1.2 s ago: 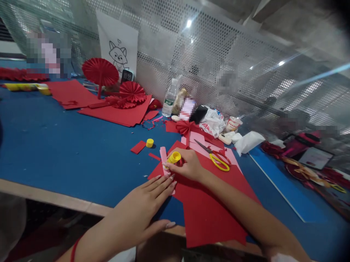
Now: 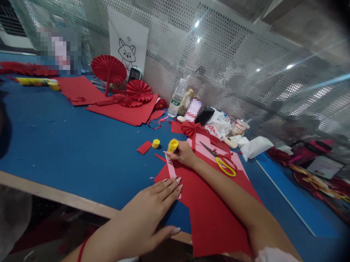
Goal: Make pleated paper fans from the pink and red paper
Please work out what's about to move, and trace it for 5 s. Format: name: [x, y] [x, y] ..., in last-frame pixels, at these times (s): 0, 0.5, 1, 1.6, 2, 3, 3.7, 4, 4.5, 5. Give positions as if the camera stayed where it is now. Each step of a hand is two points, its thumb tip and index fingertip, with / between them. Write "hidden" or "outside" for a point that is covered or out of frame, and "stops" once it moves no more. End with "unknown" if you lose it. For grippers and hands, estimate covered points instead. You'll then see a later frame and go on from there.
yellow glue stick: [172, 147] [172, 141] [186, 143] [174, 152] [181, 133] [171, 145] [177, 157] [176, 134] [182, 163] [181, 137]
left hand: [176, 228]/[185, 190] [176, 227]/[184, 189] [174, 228]/[183, 190] [173, 224]/[184, 191] [176, 224]/[185, 193] [179, 227]/[187, 194] [179, 229]/[186, 193] [180, 230]/[186, 193] [180, 231]/[186, 195] [177, 231]/[186, 200]
right hand: [164, 152]/[170, 152] [162, 145]/[170, 147] [183, 139]/[183, 143] [166, 156]/[174, 157] [178, 132]/[180, 137] [163, 150]/[170, 151] [169, 160]/[176, 163] [170, 134]/[175, 138] [173, 164]/[181, 168] [175, 137]/[178, 136]

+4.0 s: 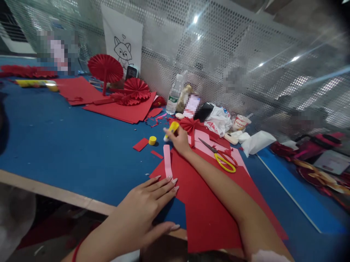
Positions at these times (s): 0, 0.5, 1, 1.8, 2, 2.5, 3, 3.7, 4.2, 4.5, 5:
yellow glue stick: [172, 130] [177, 160] [177, 134] [178, 124] [177, 129] [177, 131] [174, 136] stops
yellow glue cap: [153, 140] [153, 140] [153, 140] [152, 142] [152, 142] [156, 124] [160, 127] [161, 128] [164, 129] [166, 131] [168, 130]
pleated pink paper strip: [168, 164] [167, 165] [168, 167] [169, 174] stops
left hand: [174, 226]/[182, 190] [174, 227]/[181, 192] [171, 228]/[181, 196] [150, 141]/[155, 139] [155, 139]/[157, 139] [160, 119]/[158, 125] [163, 123]/[164, 125] [163, 123]/[163, 127] [168, 124]/[166, 128] [167, 125]/[165, 130] [168, 126]/[166, 132]
right hand: [166, 131]/[171, 134] [167, 161]/[177, 165] [170, 134]/[174, 133] [179, 134]/[174, 130] [177, 134]/[181, 133] [177, 134]/[178, 130] [173, 137]/[173, 132] stops

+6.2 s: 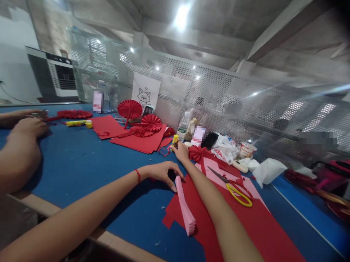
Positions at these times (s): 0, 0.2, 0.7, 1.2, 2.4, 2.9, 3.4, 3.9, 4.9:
pleated pink paper strip: [184, 207] [186, 208] [187, 180] [192, 165] [193, 167] [194, 165] [195, 167] [194, 168] [193, 171]
left hand: [177, 194]/[185, 181] [179, 194]/[183, 186] [176, 178]/[178, 172] [184, 167]/[181, 161] [192, 170]/[189, 165] [190, 163]/[186, 160] [193, 167]/[189, 166] [195, 172]/[190, 169] [194, 176]/[191, 173]
right hand: [172, 147]/[175, 145] [172, 148]/[176, 144] [198, 169]/[194, 168] [196, 168]/[197, 164] [189, 173]/[189, 173] [195, 170]/[194, 170] [196, 171]/[198, 167] [195, 173]/[196, 170] [193, 175]/[196, 168]

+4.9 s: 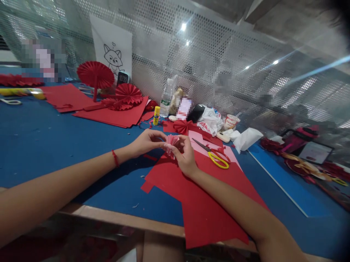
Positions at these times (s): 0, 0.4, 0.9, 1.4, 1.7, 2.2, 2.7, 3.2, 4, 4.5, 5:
pleated pink paper strip: [172, 142] [172, 141] [173, 141] [171, 142] [170, 144] [166, 150] [168, 148] [169, 147] [172, 148] [172, 150] [172, 152]
left hand: [171, 146]/[168, 144] [172, 145]/[170, 144] [172, 147]/[176, 145] [170, 144]/[172, 141] [169, 146]/[164, 146] [165, 151]/[156, 154] [164, 148]/[156, 152] [165, 147]/[160, 150] [168, 152]/[165, 157] [175, 158]/[175, 156] [175, 155]/[169, 163]
right hand: [170, 145]/[175, 139] [172, 144]/[173, 139] [174, 142]/[170, 138] [179, 138]/[178, 143] [177, 139]/[177, 145] [174, 141]/[176, 147] [174, 141]/[176, 146] [167, 150]/[168, 147] [167, 149]/[171, 148] [170, 147]/[175, 156] [173, 147]/[173, 159]

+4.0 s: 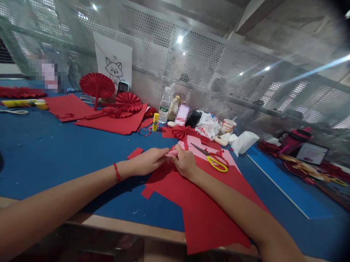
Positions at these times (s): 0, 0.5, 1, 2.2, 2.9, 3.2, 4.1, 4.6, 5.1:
pleated pink paper strip: [172, 154] [171, 155] [171, 157] [171, 151] [172, 154] [170, 152] [168, 158] [168, 146] [165, 138]
left hand: [168, 158]/[165, 162] [175, 163]/[175, 161] [175, 160]/[170, 168] [172, 151]/[161, 163] [174, 159]/[168, 166] [174, 156]/[165, 164] [169, 168]/[154, 175] [172, 149]/[165, 163] [167, 137]/[170, 149]
right hand: [167, 154]/[171, 154] [170, 153]/[175, 161] [173, 152]/[173, 164] [180, 144]/[182, 155] [178, 148]/[180, 159] [173, 148]/[174, 153] [173, 148]/[179, 156] [181, 140]/[181, 149] [215, 167]/[217, 160]

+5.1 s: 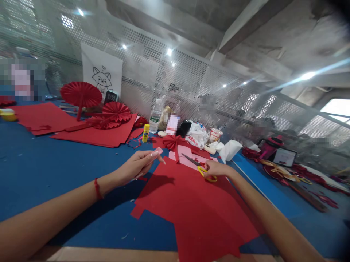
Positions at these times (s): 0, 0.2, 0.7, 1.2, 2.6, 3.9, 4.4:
pleated pink paper strip: [157, 152] [156, 153] [154, 150] [160, 159] [169, 169] [171, 176] [169, 178]
scissors with yellow and red handles: [201, 167] [199, 166] [200, 163] [205, 167] [191, 197] [192, 200] [192, 202]
left hand: [159, 152]/[162, 163] [159, 152]/[160, 164] [157, 150]/[151, 164] [162, 158]/[152, 172] [168, 172]/[161, 189] [172, 178]/[165, 197] [173, 179]/[165, 199]
right hand: [205, 177]/[207, 170] [206, 175]/[208, 170] [202, 170]/[209, 171] [204, 161]/[195, 174] [178, 203]/[195, 204] [174, 209]/[192, 207] [176, 206]/[192, 212]

